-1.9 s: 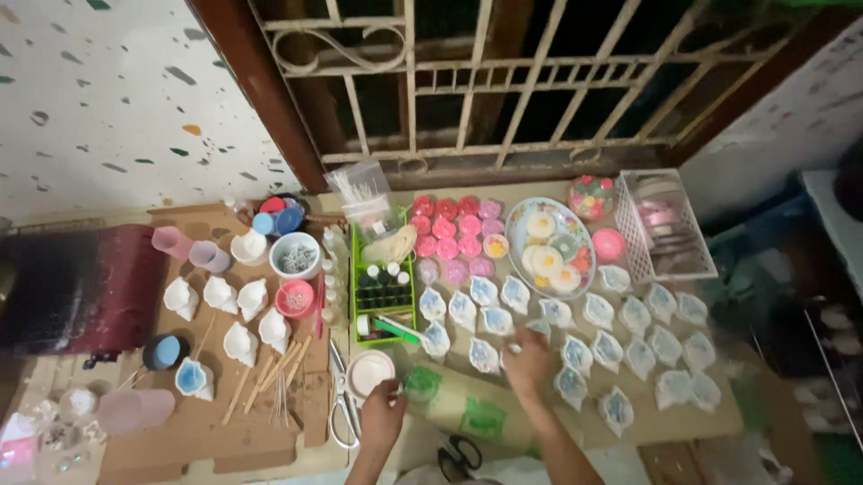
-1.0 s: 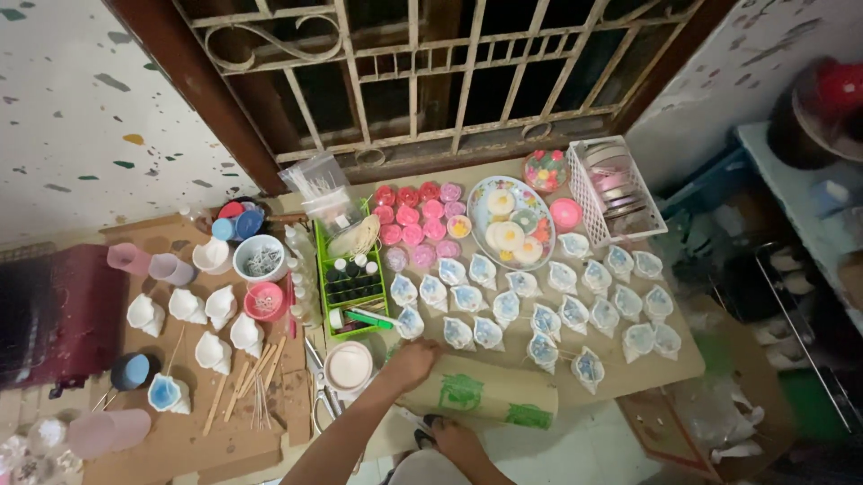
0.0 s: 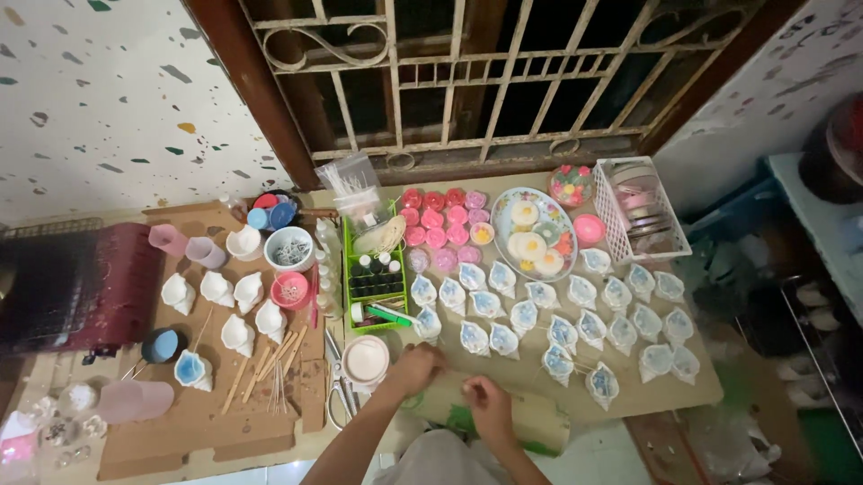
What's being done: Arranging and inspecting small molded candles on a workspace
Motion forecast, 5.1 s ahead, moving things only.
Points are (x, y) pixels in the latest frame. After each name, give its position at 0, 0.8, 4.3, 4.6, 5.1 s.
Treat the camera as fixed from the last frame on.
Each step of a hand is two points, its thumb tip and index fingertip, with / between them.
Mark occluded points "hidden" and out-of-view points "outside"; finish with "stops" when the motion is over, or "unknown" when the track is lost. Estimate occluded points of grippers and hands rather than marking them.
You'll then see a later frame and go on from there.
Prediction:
white and blue shell candle: (422, 290) (422, 290) (453, 382) (451, 388) (463, 376)
left hand: (433, 372)/(440, 369) (436, 368)/(441, 365) (456, 344)/(457, 349) (457, 337)/(464, 338) (459, 348)/(476, 345)
right hand: (466, 389)/(466, 387) (477, 385)/(476, 382) (471, 381)/(451, 356) (469, 381)/(457, 378) (484, 381)/(474, 346)

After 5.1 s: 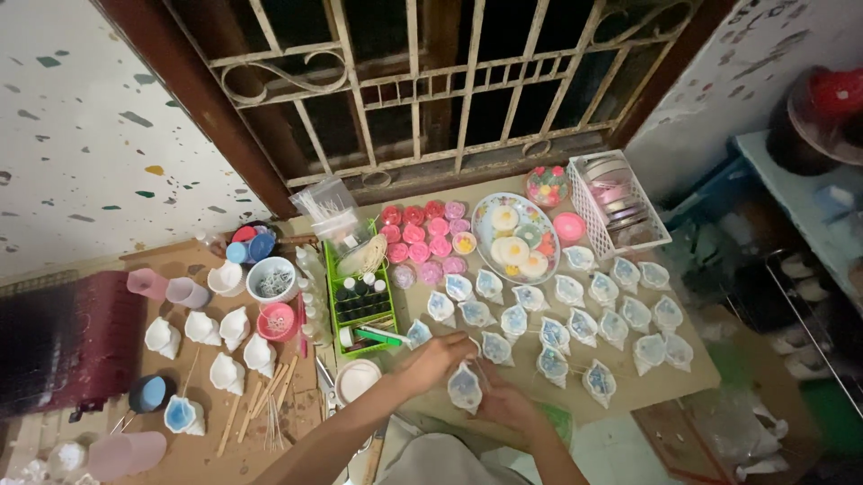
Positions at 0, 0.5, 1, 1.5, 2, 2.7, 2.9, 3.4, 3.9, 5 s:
white and blue shell candle: (464, 388) (468, 387) (469, 384) (470, 380) (471, 375) (466, 368) (468, 366) (468, 364) (467, 360) (463, 354)
black-handled scissors: hidden hidden (445, 436) (445, 436) (439, 451) (596, 464) (587, 415) (583, 432) (586, 434) (496, 439)
left hand: (455, 362)/(471, 357) (479, 346)/(482, 348) (485, 368)/(495, 364) (469, 374)/(479, 366) (470, 371)/(476, 361) (465, 369)/(471, 353) (465, 367)/(472, 349) (464, 364)/(469, 348) (462, 360)/(467, 345) (459, 347)/(462, 340)
right hand: (485, 390)/(471, 356) (483, 386)/(484, 350) (485, 390)/(476, 360) (485, 382)/(473, 366) (454, 463)/(452, 445) outside/(601, 452) (602, 438)/(613, 399) (598, 460)/(604, 429) (598, 462)/(605, 423) (501, 462)/(516, 437)

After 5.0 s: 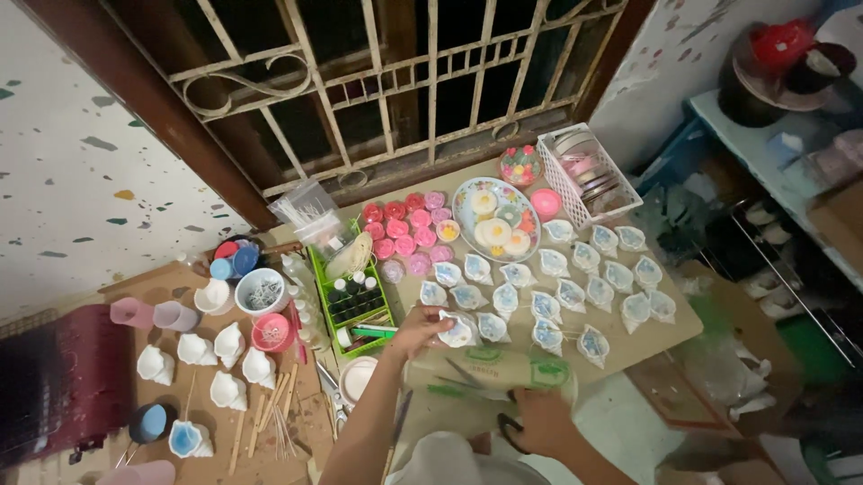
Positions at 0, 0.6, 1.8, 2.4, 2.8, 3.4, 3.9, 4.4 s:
white and blue shell candle: (456, 329) (452, 294) (470, 316) (523, 373) (547, 397) (548, 383) (554, 392) (561, 393)
black-handled scissors: (496, 404) (448, 424) (459, 424) hidden hidden hidden hidden hidden
piece of clear cling film: hidden (442, 318) (516, 342) (526, 397) (555, 390) (562, 369) (584, 378) (580, 371)
left hand: (451, 323)/(454, 316) (427, 277)/(445, 280) (432, 285)/(464, 286) (488, 325)/(523, 346) (510, 346)/(542, 366) (531, 372)/(547, 350) (533, 385)/(549, 359) (533, 395)/(555, 360)
right hand: (504, 425)/(515, 400) (458, 441)/(464, 428) (568, 342)/(569, 361) (533, 351)/(541, 356) (551, 349)/(561, 343) (577, 403)/(589, 387) (632, 369)/(610, 360) (594, 361)/(598, 362)

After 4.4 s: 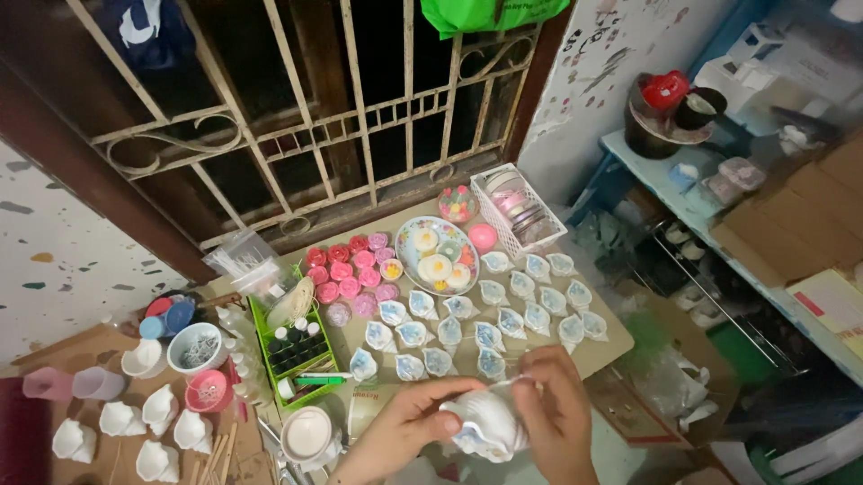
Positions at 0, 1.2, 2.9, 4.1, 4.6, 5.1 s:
white and blue shell candle: (485, 423) (480, 426) (463, 343) (506, 392) (484, 383) (551, 429)
piece of clear cling film: (502, 399) (490, 397) (446, 357) (440, 373) (448, 370) (427, 373)
left hand: (458, 427)/(480, 390) (450, 424)/(478, 351) (437, 332)/(452, 308) (460, 347)/(472, 342) (454, 360)/(473, 350) (420, 367)/(423, 363)

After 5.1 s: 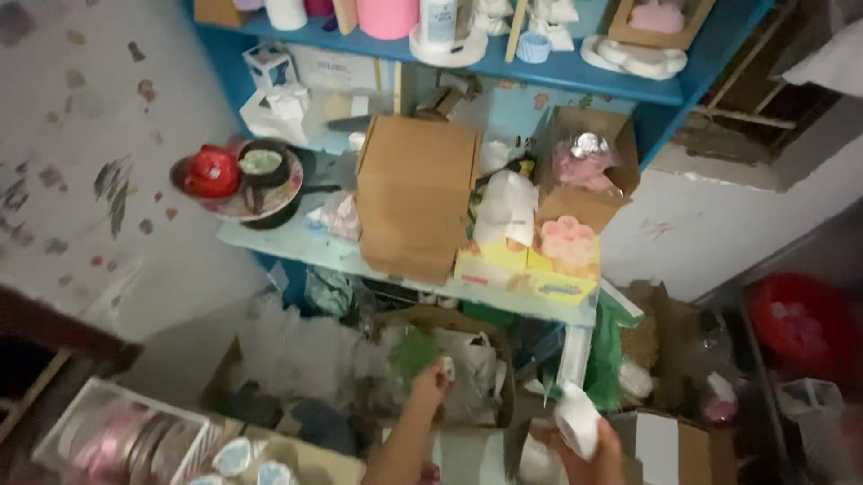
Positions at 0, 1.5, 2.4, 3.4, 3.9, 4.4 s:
white and blue shell candle: (577, 420) (538, 417) (513, 450) (545, 424) (545, 441) (554, 439)
roll of cling film: (472, 403) (472, 403) (472, 403) (449, 396) (472, 399) (481, 401)
black-handled scissors: hidden (283, 452) (465, 453) (417, 456) stops
left hand: (439, 362)/(441, 358) (457, 430)/(468, 438) (481, 451)/(484, 451) (472, 396)/(472, 381) (514, 405)/(514, 402) (519, 408)/(520, 400)
right hand: (602, 421)/(572, 408) (545, 425)/(547, 408) (507, 469)/(523, 448) (553, 429)/(547, 423) (556, 446)/(542, 432) (565, 442)/(545, 423)

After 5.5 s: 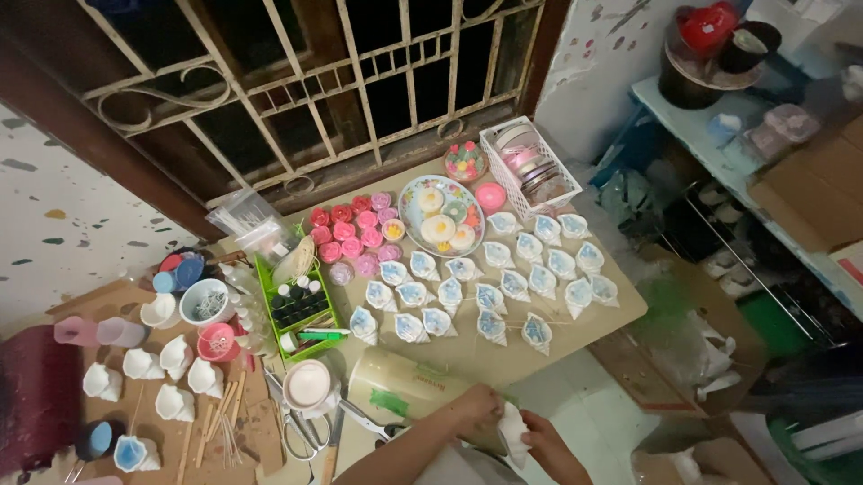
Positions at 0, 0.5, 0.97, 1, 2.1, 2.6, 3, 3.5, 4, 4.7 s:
white and blue shell candle: (512, 432) (524, 399) (505, 428) (509, 426) (477, 349) (463, 360) (461, 359) (464, 355) (465, 359) (465, 365)
roll of cling film: (429, 399) (433, 396) (428, 374) stops
left hand: (498, 411)/(497, 411) (492, 369)/(496, 373) (484, 353)/(487, 359) (482, 357)/(485, 361) (474, 358)/(473, 365) (478, 326)/(482, 324) (485, 316)/(485, 316) (482, 345)/(488, 342) (486, 370)/(490, 369) (480, 343)/(477, 339)
right hand: (521, 434)/(504, 417) (540, 395)/(523, 390) (513, 439)/(509, 411) (517, 437)/(513, 411) (492, 347)/(477, 336) (471, 369)/(463, 333) (475, 365)/(478, 325) (477, 359)/(471, 331) (480, 361)/(474, 334) (477, 376)/(489, 326)

